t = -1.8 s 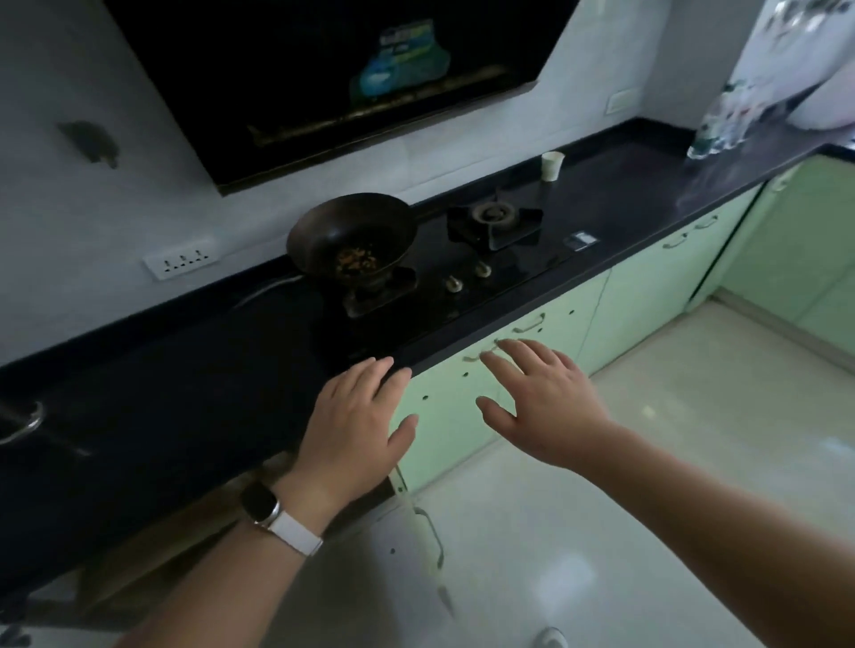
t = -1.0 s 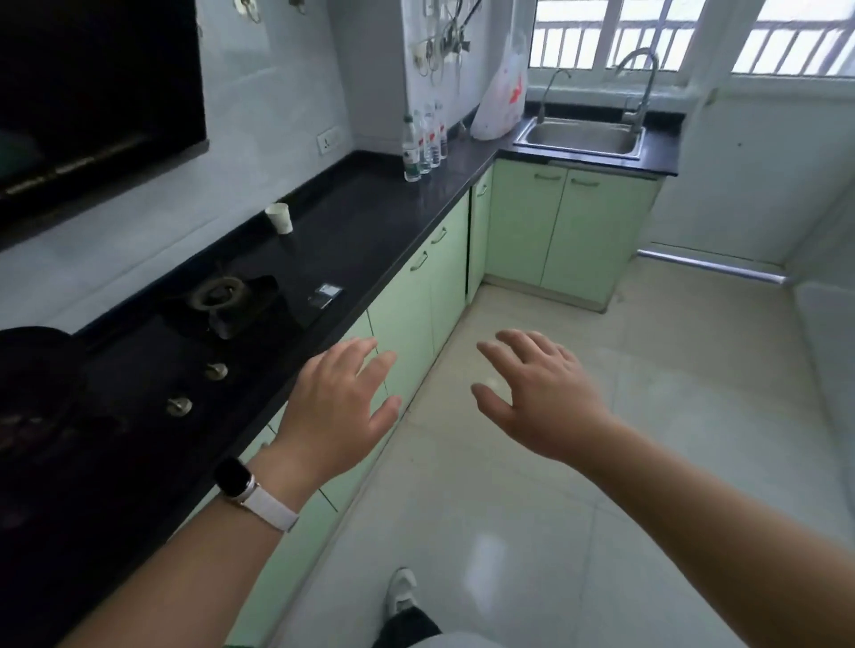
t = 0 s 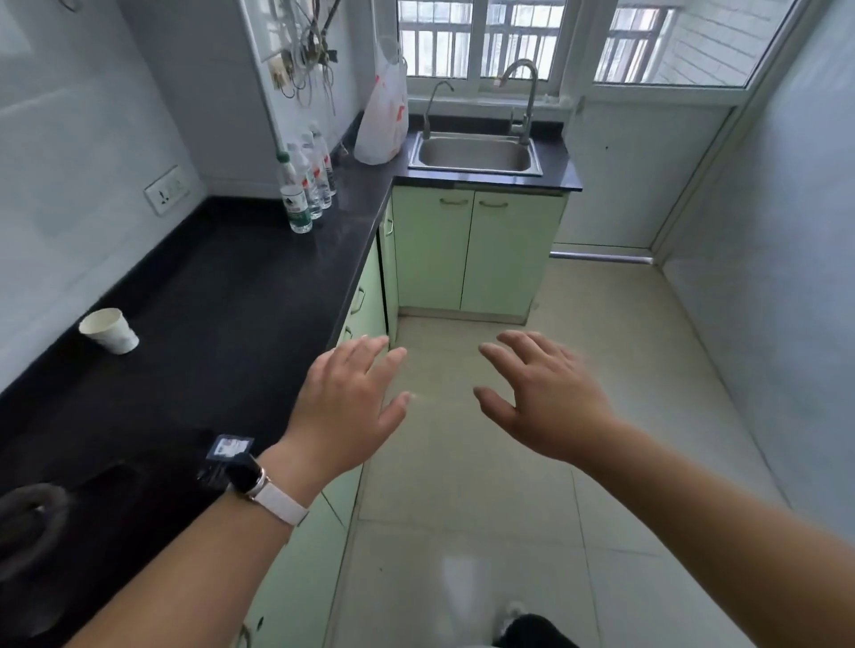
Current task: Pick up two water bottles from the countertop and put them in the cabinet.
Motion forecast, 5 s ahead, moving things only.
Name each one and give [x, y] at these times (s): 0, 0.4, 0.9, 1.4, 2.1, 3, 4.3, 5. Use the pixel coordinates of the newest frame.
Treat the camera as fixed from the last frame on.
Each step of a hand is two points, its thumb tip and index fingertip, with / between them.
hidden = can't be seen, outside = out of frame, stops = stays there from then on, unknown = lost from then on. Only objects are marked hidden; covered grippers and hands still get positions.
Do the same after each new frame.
green-capped water bottle: [294, 195] [294, 195] [294, 195] [294, 195] [294, 195] [294, 195] [277, 201] [317, 214]
white-capped water bottle with red label: [307, 186] [307, 186] [307, 186] [307, 186] [307, 186] [301, 182] [291, 196] [301, 215]
left hand: [402, 394]/[392, 358] [447, 300]/[435, 278] [489, 226]/[474, 213] [425, 191]/[414, 184] [332, 166]/[320, 162] [303, 172]/[277, 172] [290, 179]/[266, 169] [328, 185]/[310, 175]
right hand: [480, 391]/[490, 358] [500, 296]/[502, 280] [524, 208]/[521, 198] [472, 173]/[471, 169] [366, 152]/[365, 148] [309, 151]/[297, 139] [294, 168]/[282, 153] [319, 173]/[288, 164]

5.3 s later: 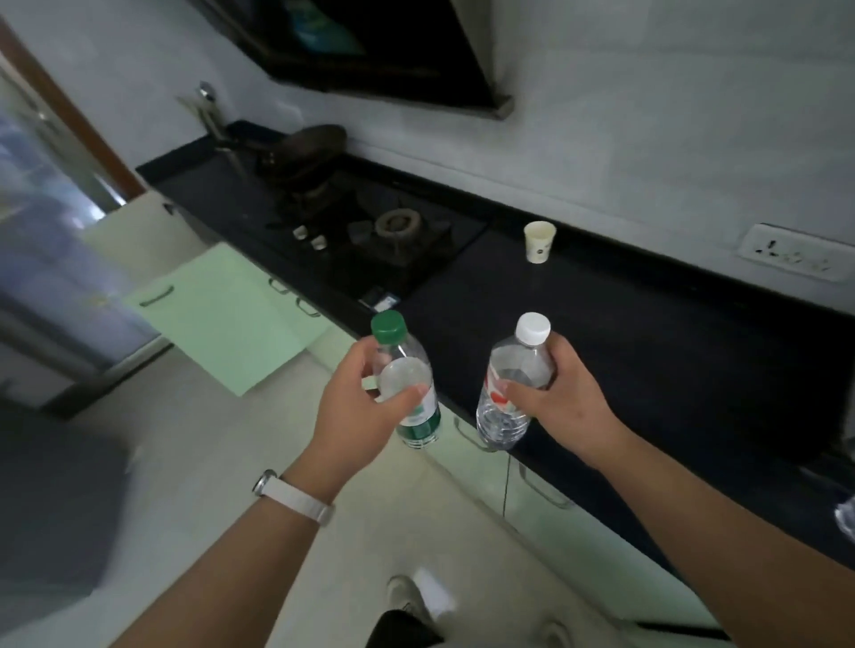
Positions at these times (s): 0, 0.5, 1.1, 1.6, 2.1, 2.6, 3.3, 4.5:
green-capped water bottle: [406, 382] [188, 402] [30, 431] [8, 351] outside outside outside [69, 212]
white-capped water bottle with red label: [513, 382] [303, 372] [141, 370] [113, 317] [96, 295] [23, 286] [31, 279] [104, 211]
left hand: [424, 385]/[399, 356] [183, 406]/[150, 376] [16, 427]/outside [4, 336]/outside outside outside outside [51, 202]/[55, 194]
right hand: [497, 385]/[521, 335] [246, 384]/[255, 338] [62, 380]/[81, 338] [60, 309]/[72, 280] [43, 282]/[54, 260] outside outside [62, 196]/[75, 181]

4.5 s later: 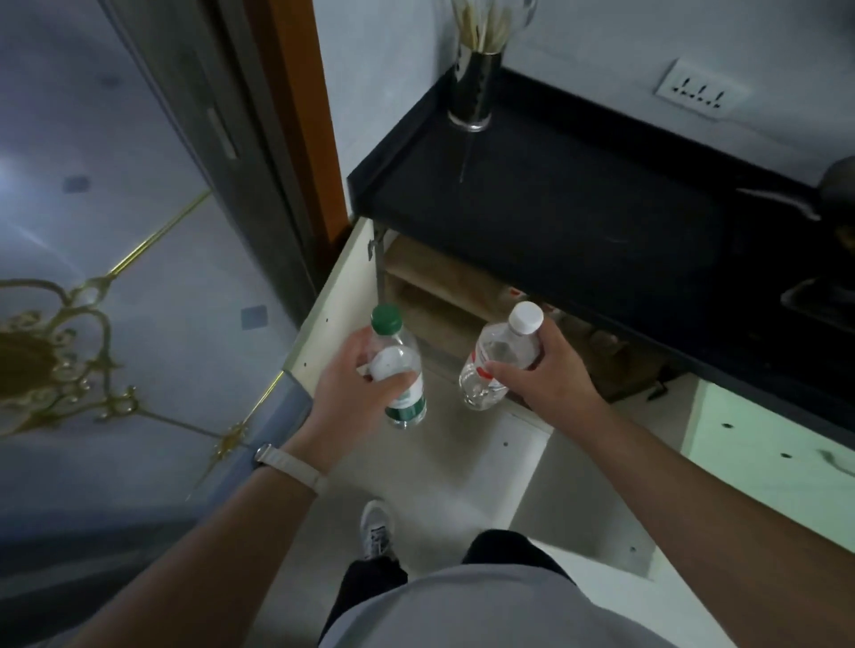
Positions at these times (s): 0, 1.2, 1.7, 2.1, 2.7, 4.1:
green-capped water bottle: [397, 369] [446, 304] [446, 276] [451, 263] [454, 264] [493, 255]
white-capped water bottle with red label: [500, 358] [487, 317] [483, 288] [478, 276] [480, 277] hidden
left hand: [414, 374]/[388, 338] [457, 312]/[443, 284] [454, 283]/[442, 257] [461, 266]/[450, 240] [457, 268]/[443, 239] [536, 340]/[540, 312]
right hand: [484, 366]/[516, 319] [475, 324]/[498, 300] [472, 290]/[493, 272] [467, 274]/[486, 255] [471, 278]/[497, 256] [607, 361]/[628, 322]

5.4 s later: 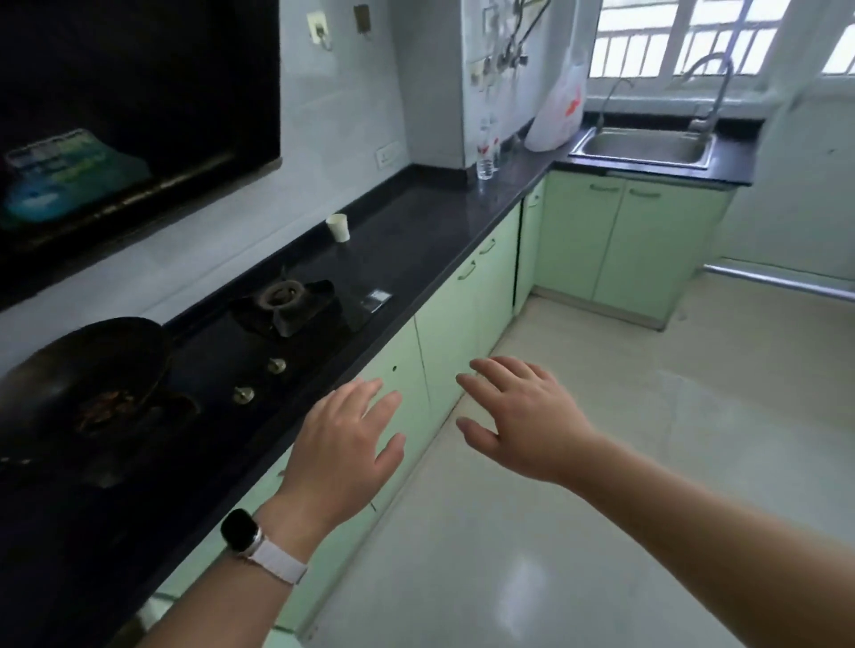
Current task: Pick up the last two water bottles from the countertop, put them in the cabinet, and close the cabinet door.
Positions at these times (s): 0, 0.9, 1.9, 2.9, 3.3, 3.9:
left hand: [397, 436]/[390, 403] [502, 247]/[502, 235] [592, 150]/[587, 144] [532, 125]/[526, 125] [504, 132]/[499, 124] [496, 132]/[482, 129]
right hand: [463, 422]/[470, 385] [548, 248]/[562, 239] [632, 145]/[637, 142] [560, 114]/[561, 115] [534, 114]/[534, 113] [511, 118]/[506, 113]

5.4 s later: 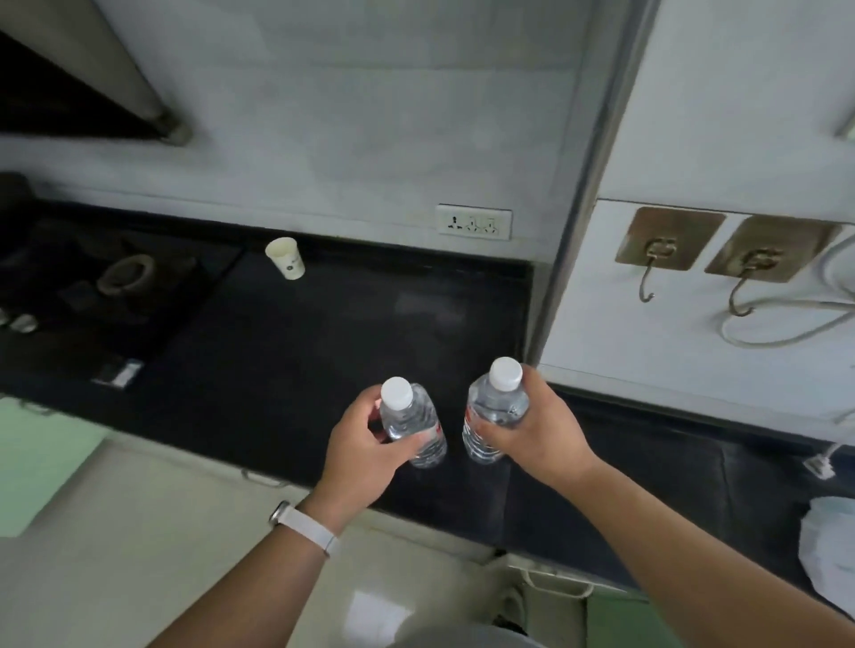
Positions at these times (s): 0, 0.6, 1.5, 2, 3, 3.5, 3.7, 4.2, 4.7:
white-capped water bottle with red label: [413, 422] [104, 514] outside outside outside outside outside outside outside
white-capped water bottle with red label: [493, 410] [161, 467] outside outside outside outside outside outside outside
left hand: [431, 439]/[403, 393] [55, 543]/[14, 504] outside outside outside outside outside outside outside
right hand: [470, 424]/[498, 373] [101, 499]/[139, 430] outside outside outside outside outside outside outside

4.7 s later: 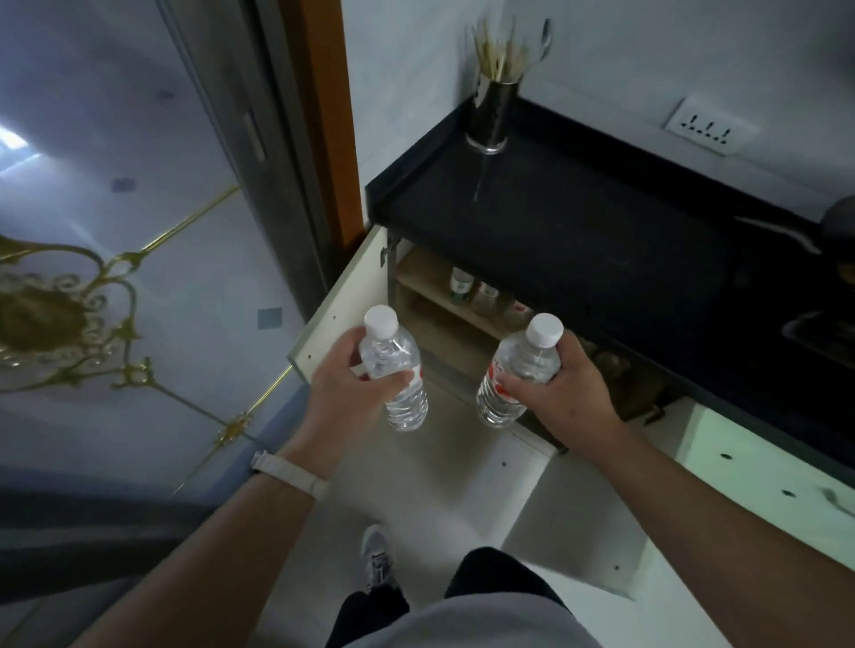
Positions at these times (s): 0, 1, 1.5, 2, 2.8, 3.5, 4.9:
white-capped water bottle with red label: [394, 370] [418, 319] [416, 292] [413, 271] [403, 277] [413, 269] [433, 270]
white-capped water bottle with red label: [518, 373] [462, 320] [441, 308] [436, 281] [425, 262] [424, 269] [424, 269]
left hand: [407, 377]/[384, 335] [428, 328]/[413, 303] [426, 295]/[414, 272] [426, 271]/[409, 252] [412, 273]/[400, 260] [422, 267]/[412, 250] [429, 300]/[427, 280]
right hand: [498, 376]/[529, 334] [449, 332]/[473, 309] [434, 305]/[455, 279] [423, 274]/[444, 249] [420, 241]/[427, 237] [418, 286]/[427, 264] [432, 327]/[437, 308]

